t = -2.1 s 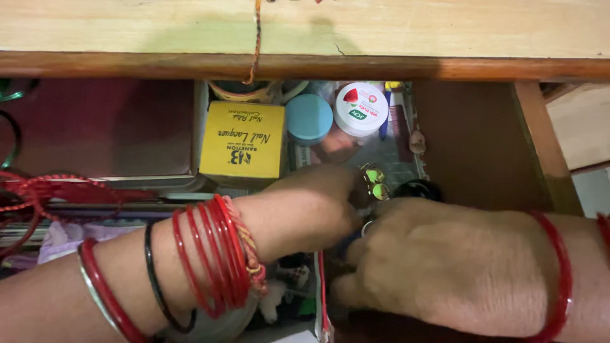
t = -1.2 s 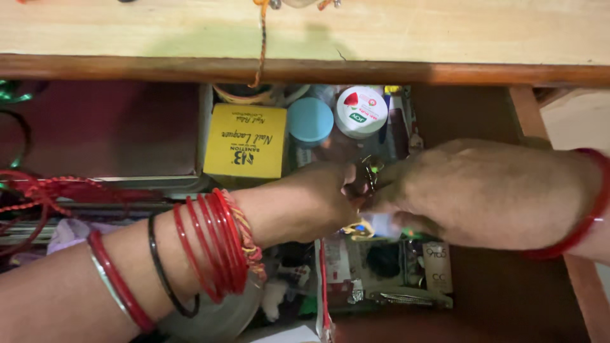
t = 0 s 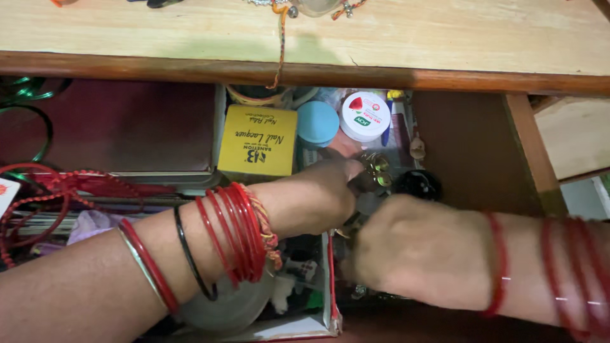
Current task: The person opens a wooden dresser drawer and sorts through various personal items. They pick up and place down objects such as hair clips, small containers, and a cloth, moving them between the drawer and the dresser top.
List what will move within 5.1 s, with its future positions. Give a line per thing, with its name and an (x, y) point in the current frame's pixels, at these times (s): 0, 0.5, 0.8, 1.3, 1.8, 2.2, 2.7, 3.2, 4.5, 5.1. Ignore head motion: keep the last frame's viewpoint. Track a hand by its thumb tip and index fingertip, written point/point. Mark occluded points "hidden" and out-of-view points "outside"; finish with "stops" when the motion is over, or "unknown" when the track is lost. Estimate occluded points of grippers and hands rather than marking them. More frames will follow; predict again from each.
left hand: (293, 203)/(319, 165) (341, 197)/(348, 176) (340, 200)/(359, 174) (340, 211)/(369, 183) (346, 182)/(367, 161) (361, 184)/(366, 173) (351, 164)/(366, 169) (346, 188)/(371, 168) (375, 171)/(367, 171) (339, 205)/(371, 173)
right hand: (381, 289)/(387, 277) (392, 217)/(387, 220) (379, 252)/(391, 238) (374, 236)/(384, 221) (389, 265)/(367, 268) (383, 289)/(384, 288) (397, 195)/(383, 193) (449, 240)/(428, 223) (456, 286)/(463, 287) (427, 235)/(400, 235)

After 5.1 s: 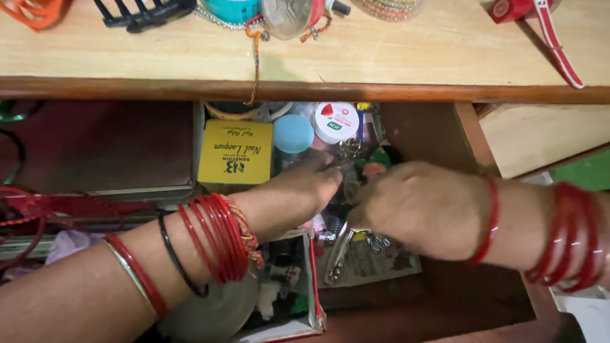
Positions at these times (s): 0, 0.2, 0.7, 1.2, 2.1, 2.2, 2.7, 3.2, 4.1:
silver metal hair barrette: (337, 254) (336, 261) (332, 256) (345, 188) (408, 49) (410, 28) outside outside (496, 10)
left hand: (314, 204)/(341, 173) (305, 215)/(335, 181) (320, 214)/(345, 182) (345, 153)/(357, 164) (393, 67)/(427, 34) (405, 36)/(441, 4) outside outside (541, 90)/(499, 27)
right hand: (392, 223)/(370, 226) (378, 237)/(379, 238) (369, 244)/(337, 237) (368, 208)/(359, 168) (431, 69)/(438, 41) (433, 50)/(435, 30) (441, 2)/outside (443, 4)/outside (497, 68)/outside

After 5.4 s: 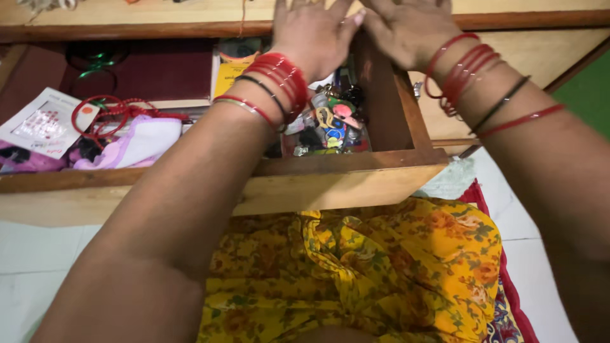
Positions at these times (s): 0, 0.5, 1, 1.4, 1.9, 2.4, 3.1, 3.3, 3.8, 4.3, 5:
left hand: (357, 15)/outside (315, 20)/outside (288, 20)/outside (280, 17)/outside (281, 14)/outside (279, 12)/outside (253, 21)/outside (252, 22)/outside (248, 20)/outside (236, 3)/outside (225, 7)/outside
right hand: (374, 19)/outside (322, 15)/outside (298, 10)/outside (297, 7)/outside (297, 5)/outside (296, 4)/outside (290, 8)/outside (289, 9)/outside (282, 8)/outside (256, 36)/outside (221, 10)/outside

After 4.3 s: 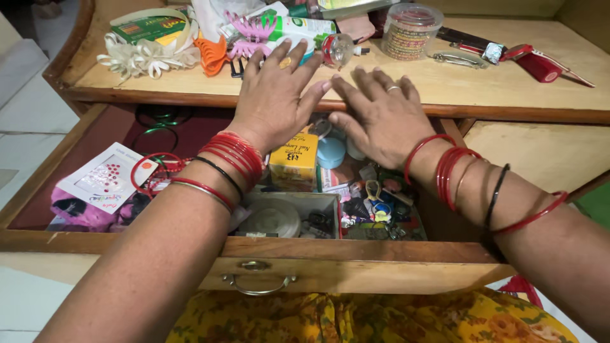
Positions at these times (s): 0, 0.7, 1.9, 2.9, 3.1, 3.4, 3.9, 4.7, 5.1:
pink claw clip: (253, 27) (253, 27) (253, 27) (253, 27) (253, 27) (253, 27) (264, 35) stops
black claw clip: (238, 69) (238, 69) (238, 69) (238, 69) (238, 69) (238, 69) (260, 71) (257, 76) hidden
left hand: (324, 88)/(319, 57) (310, 90)/(309, 63) (312, 80)/(303, 52) (299, 75)/(263, 29) (287, 70)/(249, 39) (285, 71)/(258, 51) (281, 76)/(266, 54) (275, 74)/(264, 44) (280, 74)/(273, 50)
right hand: (338, 116)/(341, 75) (311, 93)/(335, 70) (351, 81)/(359, 60) (325, 77)/(340, 13) (321, 72)/(334, 20) (338, 58)/(337, 27) (335, 57)/(342, 28) (320, 72)/(326, 32) (314, 76)/(309, 36)

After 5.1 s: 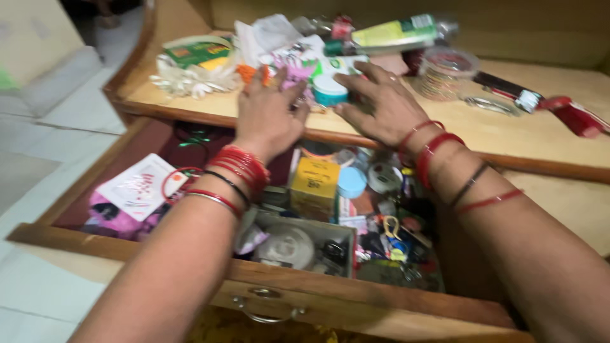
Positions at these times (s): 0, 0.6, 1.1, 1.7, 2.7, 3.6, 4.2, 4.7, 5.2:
white Joy cream jar: (385, 178) (385, 178) (385, 178) (385, 178) (385, 178) (376, 178) (372, 188) (356, 106) (332, 97)
teal jar with white lid: (331, 89) (331, 90) (336, 88) (361, 108) (371, 103) (365, 92) stops
left hand: (307, 107)/(304, 84) (301, 110)/(312, 99) (311, 109)/(315, 93) (346, 129)/(342, 92) (353, 137)/(349, 108) (352, 131)/(346, 98) (352, 129)/(347, 96) (320, 86)/(331, 80) (316, 77)/(321, 77)
right hand: (339, 112)/(339, 75) (333, 112)/(353, 71) (337, 112)/(357, 75) (364, 131)/(377, 92) (370, 129)/(381, 85) (370, 205)/(380, 186) (365, 205)/(368, 176) (351, 132)/(344, 77) (328, 114)/(326, 72)

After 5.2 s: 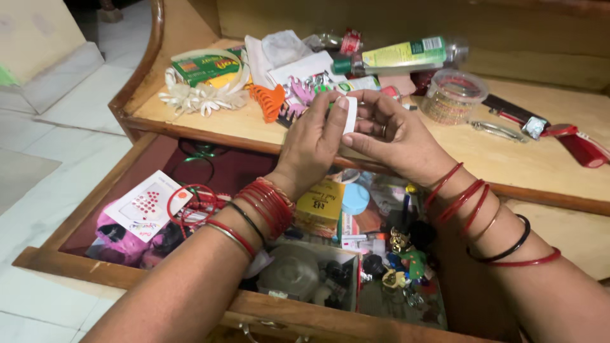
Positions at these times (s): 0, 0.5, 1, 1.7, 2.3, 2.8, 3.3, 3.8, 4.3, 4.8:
white Joy cream jar: (347, 116) (341, 123) (345, 126) (347, 131) (352, 128) (355, 125) (355, 128) (359, 126) (419, 115) (428, 121)
left hand: (340, 106)/(342, 103) (319, 93)/(346, 100) (324, 108)/(336, 85) (343, 109)/(358, 109) (347, 130)/(356, 100) (353, 135)/(358, 98) (353, 129)/(359, 100) (356, 132)/(361, 97) (378, 148)/(378, 120) (378, 148)/(378, 127)
right hand: (350, 142)/(348, 99) (360, 153)/(356, 114) (366, 158)/(379, 102) (350, 160)/(362, 102) (358, 152)/(365, 99) (367, 145)/(368, 97) (366, 149)/(366, 97) (370, 147)/(371, 102) (420, 122)/(428, 100) (422, 126)/(437, 110)

